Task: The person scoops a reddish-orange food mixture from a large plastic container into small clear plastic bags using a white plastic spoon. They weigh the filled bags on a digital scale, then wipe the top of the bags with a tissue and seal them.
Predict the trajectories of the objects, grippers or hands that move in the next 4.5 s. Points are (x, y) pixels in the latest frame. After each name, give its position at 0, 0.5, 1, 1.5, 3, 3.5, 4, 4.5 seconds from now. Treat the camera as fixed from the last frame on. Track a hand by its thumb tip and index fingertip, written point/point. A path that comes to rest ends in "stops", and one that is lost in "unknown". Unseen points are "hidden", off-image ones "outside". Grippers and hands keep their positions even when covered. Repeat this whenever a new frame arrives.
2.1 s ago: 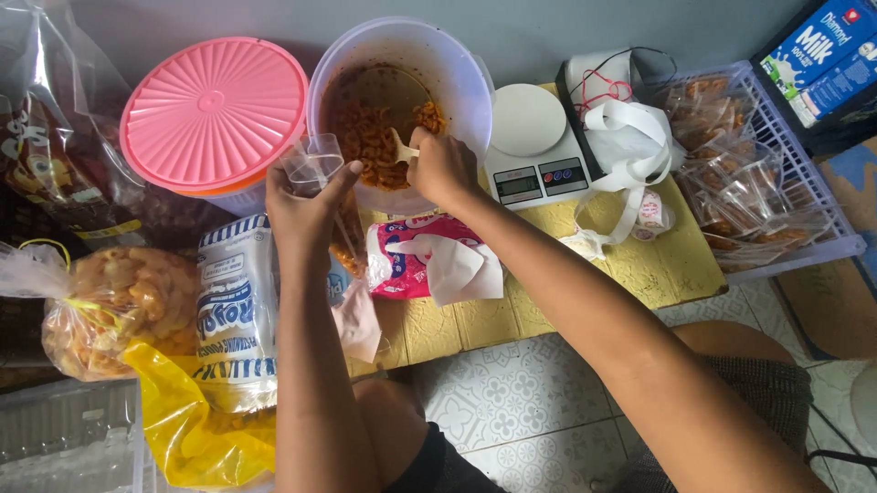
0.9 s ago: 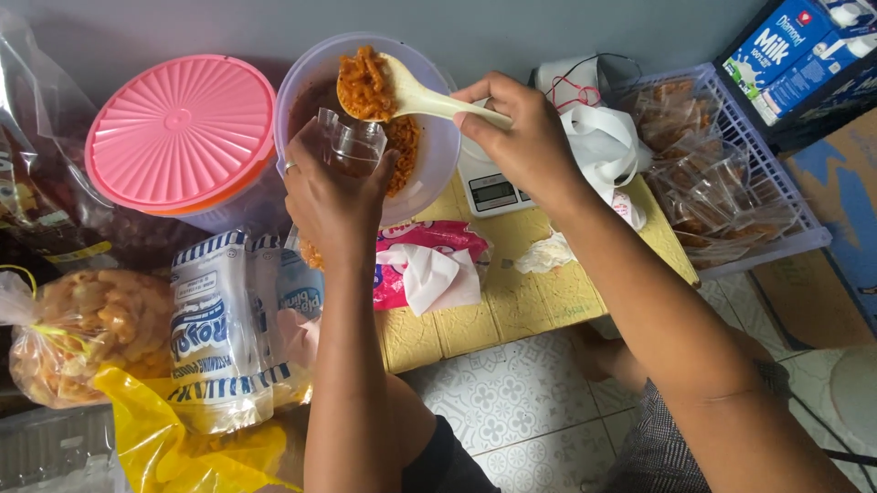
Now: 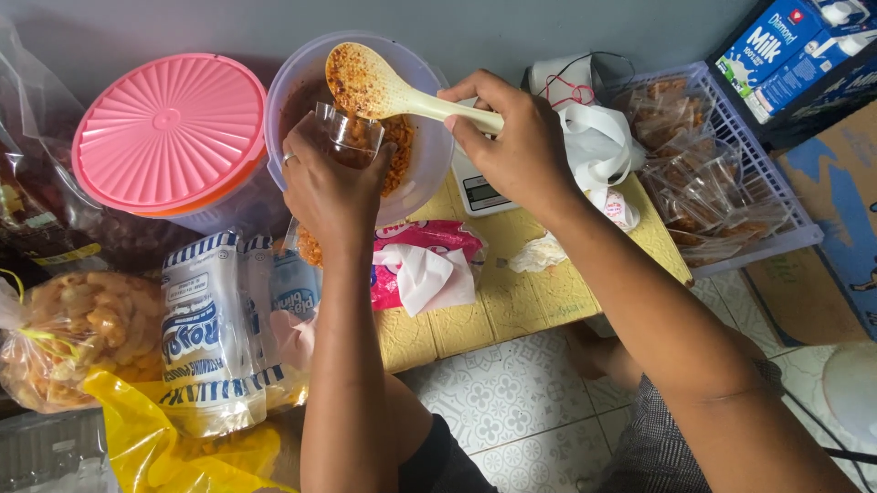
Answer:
white plastic spoon: (404, 97) (415, 134) (376, 174) (370, 182) stops
small clear snack bag with round sticker: (340, 162) (318, 149) (215, 223) (179, 256) (394, 222) (465, 177) (454, 191) (487, 178)
crumpled white tissue: (540, 253) (540, 253) (540, 253) (540, 253) hidden hidden (519, 255) (498, 207)
left hand: (390, 148)/(313, 122) (374, 146)/(292, 127) (242, 185)/(156, 159) (209, 223)/(118, 196) (353, 223)/(376, 125) (491, 198)/(454, 134) (454, 185)/(446, 145) (447, 173)/(492, 152)
right hand: (454, 125)/(443, 108) (455, 146)/(442, 134) (353, 238)/(344, 228) (312, 300)/(312, 279) (464, 303)/(450, 182) (470, 254)/(492, 168) (542, 268)/(533, 255) (516, 211)/(511, 207)

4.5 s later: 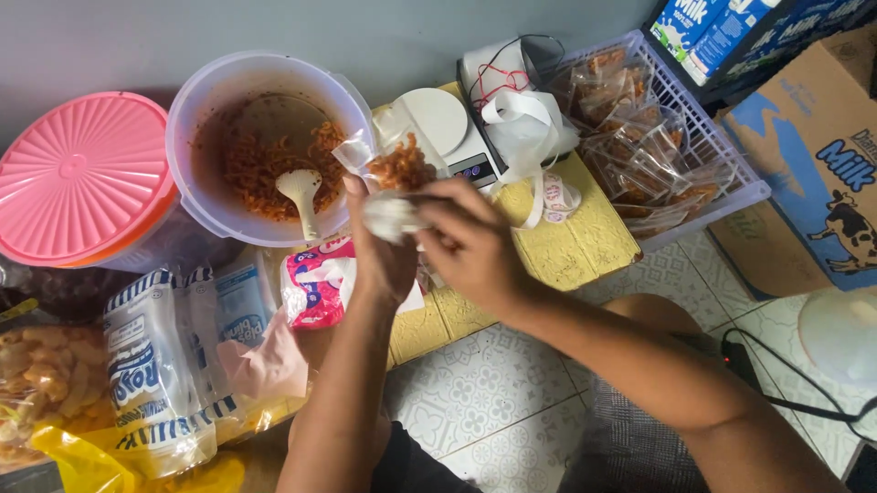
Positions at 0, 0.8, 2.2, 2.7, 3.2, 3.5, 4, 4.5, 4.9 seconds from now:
small clear snack bag with round sticker: (397, 185) (405, 193) (427, 195) (427, 180) (423, 193) (422, 191) (429, 195) (377, 201) (224, 228)
crumpled white tissue: (392, 218) (421, 223) (493, 216) (495, 235) (498, 215) (502, 205) (496, 215) (485, 219) (436, 261)
left hand: (348, 187)/(404, 157) (397, 181)/(401, 155) (438, 213)/(425, 176) (451, 225)/(413, 175) (450, 214)/(416, 163) (458, 222)/(421, 169) (464, 224)/(420, 164) (370, 210)/(379, 177) (131, 265)/(243, 187)
right hand: (421, 217)/(412, 214) (446, 211)/(421, 214) (474, 182)/(474, 181) (465, 213)/(461, 190) (470, 192)/(469, 183) (475, 177)/(473, 174) (473, 181)/(474, 177) (489, 197)/(467, 190) (421, 188)/(425, 189)

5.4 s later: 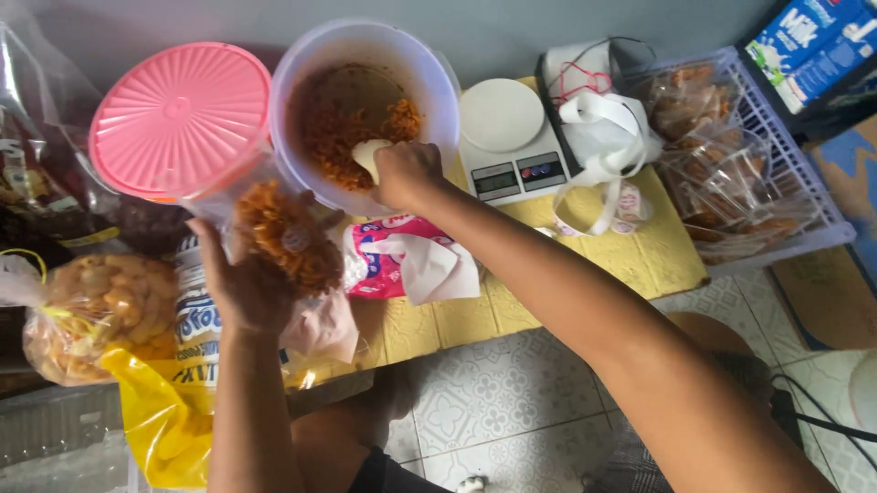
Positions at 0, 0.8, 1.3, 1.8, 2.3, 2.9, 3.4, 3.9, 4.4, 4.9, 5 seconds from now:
white plastic spoon: (375, 159) (383, 149) (400, 110) (413, 41) (404, 37) (425, 41) (406, 121) (385, 149) (414, 79) (413, 49) (407, 59)
small clear snack bag with round sticker: (274, 222) (302, 203) (321, 192) (332, 145) (337, 128) (318, 148) (273, 191) (282, 200) (311, 161) (335, 137) (338, 135)
left hand: (189, 226)/(265, 181) (261, 214)/(308, 180) (342, 212)/(310, 165) (369, 159)/(304, 139) (377, 135)/(300, 122) (339, 152)/(304, 124) (205, 201)/(277, 128) (224, 197)/(282, 148) (340, 184)/(291, 145) (372, 149)/(305, 118) (376, 146)/(305, 115)
right hand: (372, 189)/(385, 172) (397, 159)/(400, 151) (425, 120)/(426, 114) (455, 59)/(455, 44) (454, 52)/(448, 27) (468, 56)/(466, 41) (431, 134)/(422, 129) (393, 160)/(395, 148) (439, 97)/(439, 78) (452, 70)/(444, 43) (450, 78)/(440, 49)

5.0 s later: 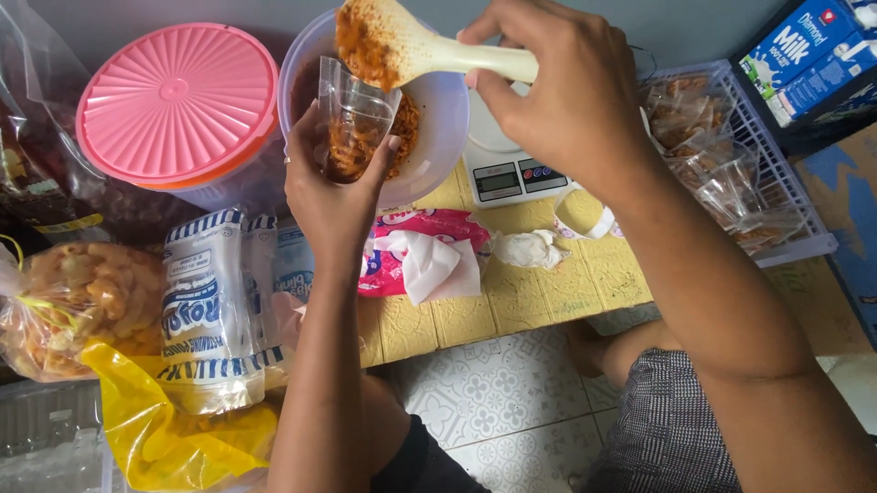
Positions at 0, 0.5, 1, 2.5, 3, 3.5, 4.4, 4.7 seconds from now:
white plastic spoon: (433, 52) (443, 29) (411, 141) (412, 155) stops
small clear snack bag with round sticker: (355, 127) (351, 124) (348, 153) (551, 71) (535, 71) (542, 73) (531, 70) (527, 70)
left hand: (394, 141)/(320, 105) (389, 138)/(316, 104) (324, 164)/(360, 102) (522, 86)/(527, 84) (499, 77)/(510, 75) (514, 70)/(512, 74) (502, 66)/(500, 74) (496, 66)/(494, 72)
right hand: (479, 74)/(472, 43) (484, 57)/(484, 31) (426, 131)/(415, 104) (577, 51)/(586, 53) (560, 59)/(565, 60) (570, 179)/(532, 166) (543, 232)/(526, 240) (551, 216)/(530, 227)

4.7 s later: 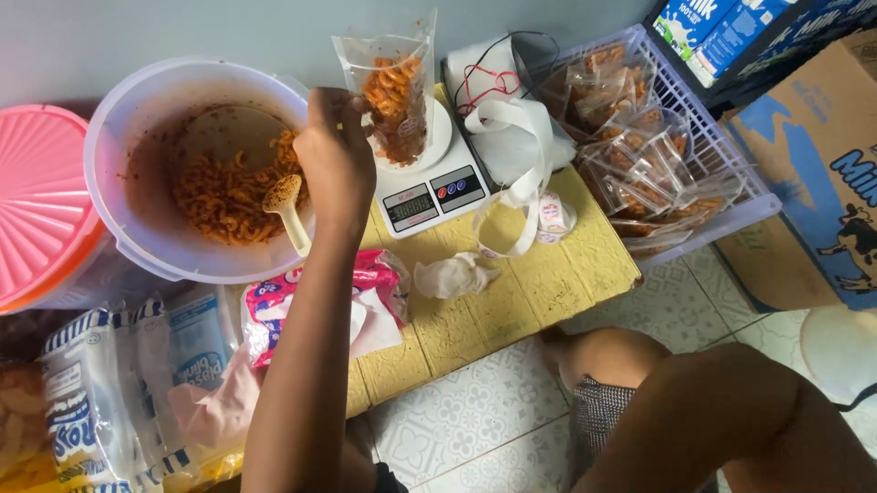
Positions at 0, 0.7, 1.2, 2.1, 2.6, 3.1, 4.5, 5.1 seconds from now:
small clear snack bag with round sticker: (392, 95) (389, 92) (405, 100) (404, 98) (392, 102) (390, 100) (394, 102) (410, 93)
left hand: (350, 100)/(353, 106) (348, 96)/(354, 103) (361, 105)/(367, 110) (372, 116)/(366, 100) (374, 148)/(350, 105) (370, 153)/(346, 128) (373, 122)/(358, 106) (395, 99)/(382, 85)
right hand: (443, 258)/(425, 273) (476, 84)/(466, 100) (467, 97)/(455, 70) (430, 97)/(428, 96) (438, 106)/(426, 94) (477, 80)/(463, 75) (445, 88)/(435, 63) (440, 60)/(436, 62)

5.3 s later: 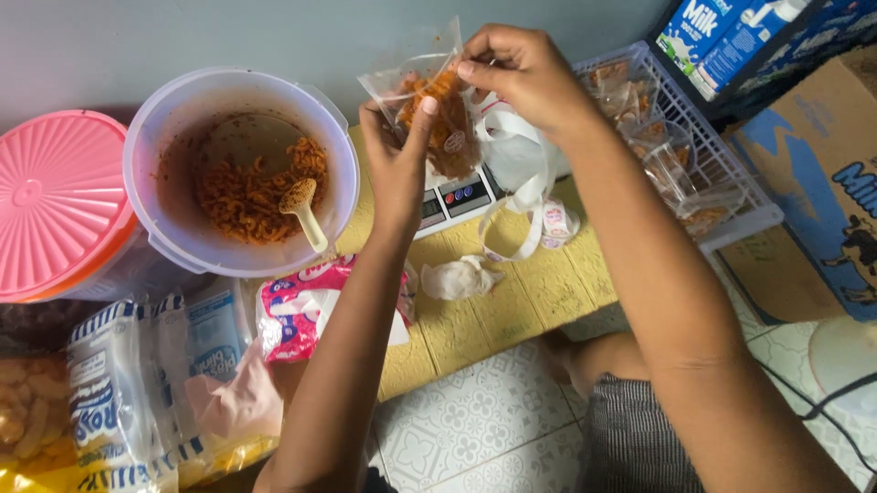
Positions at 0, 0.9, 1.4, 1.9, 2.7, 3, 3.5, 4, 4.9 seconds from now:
small clear snack bag with round sticker: (432, 107) (392, 280) (386, 292) (412, 344) (408, 379) (405, 383) (405, 385) (403, 393) (446, 350)
crumpled white tissue: (459, 278) (459, 285) (478, 230) (468, 294) (467, 317) (479, 327) (477, 328) (475, 330) (501, 358)
left hand: (426, 106)/(405, 94) (406, 272)/(372, 231) (440, 315)/(385, 255) (461, 374)/(448, 307) (448, 367)/(457, 315) (457, 369)/(458, 320) (463, 366)/(454, 326) (468, 371)/(463, 330) (500, 387)/(488, 338)
right hand: (457, 71)/(458, 71) (476, 299)/(460, 285) (481, 244)/(476, 221) (505, 286)/(466, 297) (502, 321)/(465, 310) (507, 334)/(459, 314) (492, 344)/(469, 309) (477, 349)/(467, 313) (508, 369)/(498, 350)

